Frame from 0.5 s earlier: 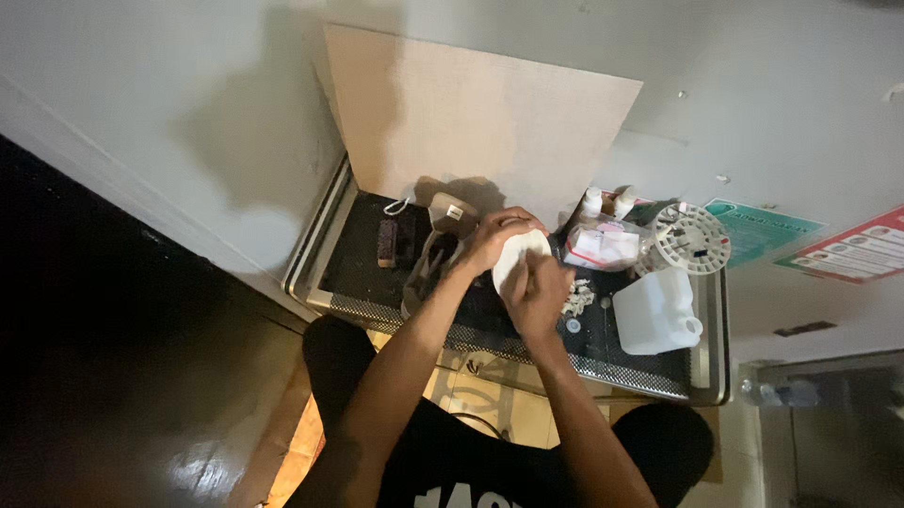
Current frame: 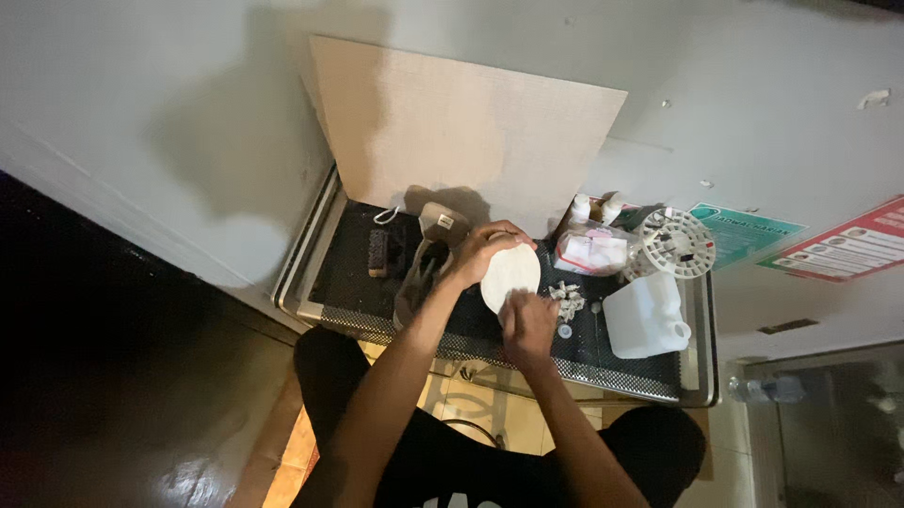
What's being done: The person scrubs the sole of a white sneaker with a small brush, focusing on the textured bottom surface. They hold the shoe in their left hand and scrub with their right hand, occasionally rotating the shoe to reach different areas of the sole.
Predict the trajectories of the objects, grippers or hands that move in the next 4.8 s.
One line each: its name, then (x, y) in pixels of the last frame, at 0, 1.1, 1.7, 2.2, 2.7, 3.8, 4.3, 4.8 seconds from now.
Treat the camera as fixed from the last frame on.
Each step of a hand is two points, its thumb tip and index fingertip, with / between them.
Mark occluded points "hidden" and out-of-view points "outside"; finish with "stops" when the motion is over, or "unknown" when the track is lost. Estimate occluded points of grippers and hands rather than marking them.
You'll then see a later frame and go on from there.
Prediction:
sneaker with white sole: (510, 278) (518, 279) (519, 289) (523, 291) (514, 254) (554, 233) (549, 226) (538, 218)
small grayish scrubber: (517, 296) (522, 296) (544, 329) (564, 303) (589, 287) (554, 262) (551, 265) (558, 231)
left hand: (525, 247)/(534, 245) (535, 243)/(540, 242) (533, 256)/(538, 248) (527, 253)/(512, 241) (485, 222)/(479, 211) (546, 305)/(526, 255) (537, 304)/(517, 250) (531, 302)/(506, 250)
right hand: (507, 306)/(509, 302) (521, 308)/(520, 309) (548, 338)/(548, 339) (567, 318)/(564, 306) (599, 300)/(601, 291) (553, 288)/(563, 275) (551, 281)/(550, 274) (557, 250)/(561, 238)

